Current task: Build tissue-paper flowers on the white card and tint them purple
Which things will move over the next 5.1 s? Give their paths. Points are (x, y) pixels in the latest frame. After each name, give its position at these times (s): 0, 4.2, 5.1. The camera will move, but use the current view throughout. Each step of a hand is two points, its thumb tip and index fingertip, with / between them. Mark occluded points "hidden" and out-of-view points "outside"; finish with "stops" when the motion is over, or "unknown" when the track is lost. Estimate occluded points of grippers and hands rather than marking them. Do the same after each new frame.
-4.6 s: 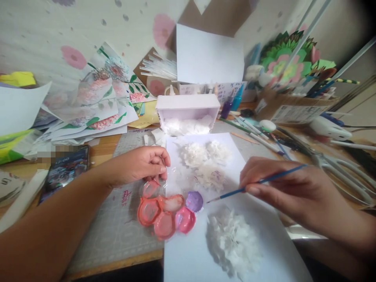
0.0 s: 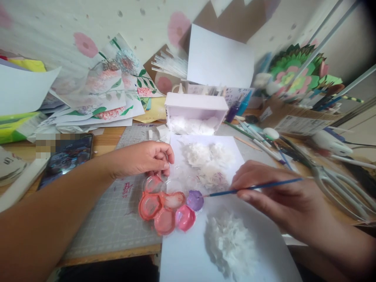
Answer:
thin blue paintbrush: (253, 188) (276, 183) (276, 186)
left hand: (172, 167)/(171, 165) (164, 169)/(167, 168) (167, 168)/(168, 169)
right hand: (238, 195)/(237, 193) (263, 188)/(260, 188) (260, 191)/(255, 188)

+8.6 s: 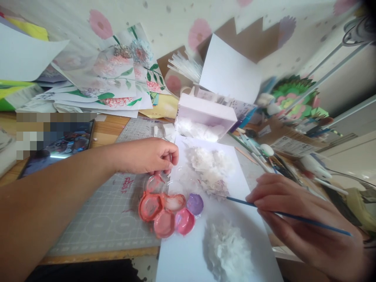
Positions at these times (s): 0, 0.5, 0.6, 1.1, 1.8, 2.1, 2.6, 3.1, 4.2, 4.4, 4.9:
thin blue paintbrush: (282, 214) (276, 219) (264, 223) (276, 214) (277, 212) (281, 210) (273, 205) (270, 200) (277, 230) (263, 229) (267, 226)
right hand: (268, 210)/(260, 211) (259, 217)/(252, 219) (252, 220)/(243, 224) (263, 211)/(255, 213) (263, 208)/(254, 208) (264, 208)/(257, 208) (258, 206)/(256, 206) (255, 202)/(255, 200) (260, 224)/(250, 224) (250, 223)/(241, 224) (253, 218)/(242, 219)

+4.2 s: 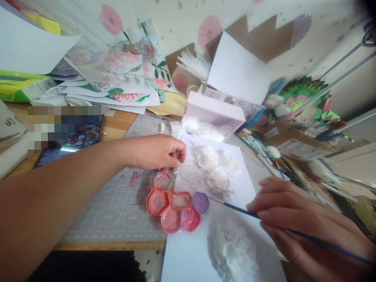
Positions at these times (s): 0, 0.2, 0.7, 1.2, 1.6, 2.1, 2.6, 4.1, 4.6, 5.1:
thin blue paintbrush: (288, 231) (273, 230) (277, 227) (278, 234) (278, 237) (286, 229) (290, 232) (274, 231) (287, 219) (288, 222)
right hand: (269, 224)/(260, 224) (259, 223)/(250, 224) (261, 218)/(251, 218) (258, 219)/(247, 220) (258, 227)/(246, 223) (266, 221)/(257, 221) (266, 220)/(258, 220) (260, 225)/(251, 228) (271, 214)/(262, 214) (268, 215)/(259, 215)

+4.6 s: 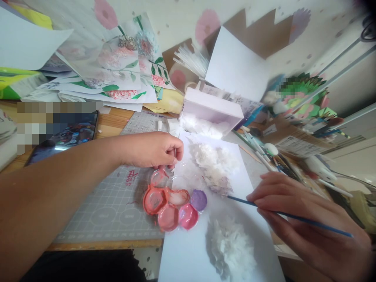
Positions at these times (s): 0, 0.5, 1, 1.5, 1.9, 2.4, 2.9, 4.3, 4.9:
thin blue paintbrush: (284, 215) (285, 218) (282, 217) (281, 215) (281, 213) (287, 213) (288, 218) (291, 217) (295, 216)
right hand: (268, 211)/(260, 210) (266, 211)/(256, 212) (266, 211)/(259, 213) (266, 210)/(259, 211) (268, 211)/(261, 210) (271, 209)/(265, 211) (269, 212)/(263, 214) (266, 208)/(262, 209) (269, 207)/(267, 210)

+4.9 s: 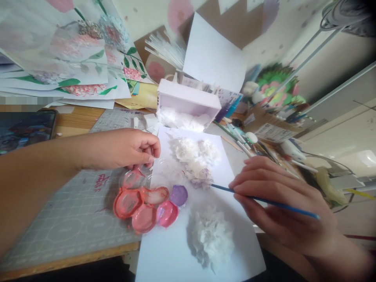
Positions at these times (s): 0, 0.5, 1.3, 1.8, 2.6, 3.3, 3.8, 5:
thin blue paintbrush: (261, 200) (260, 193) (255, 194) (258, 194) (268, 199) (247, 183) (268, 180) (257, 194)
right hand: (240, 194)/(237, 198) (239, 191)/(241, 194) (234, 194)/(240, 196) (238, 193)/(243, 197) (242, 194)/(248, 198) (231, 189)/(234, 188) (249, 184)/(254, 188) (243, 194)/(245, 194)

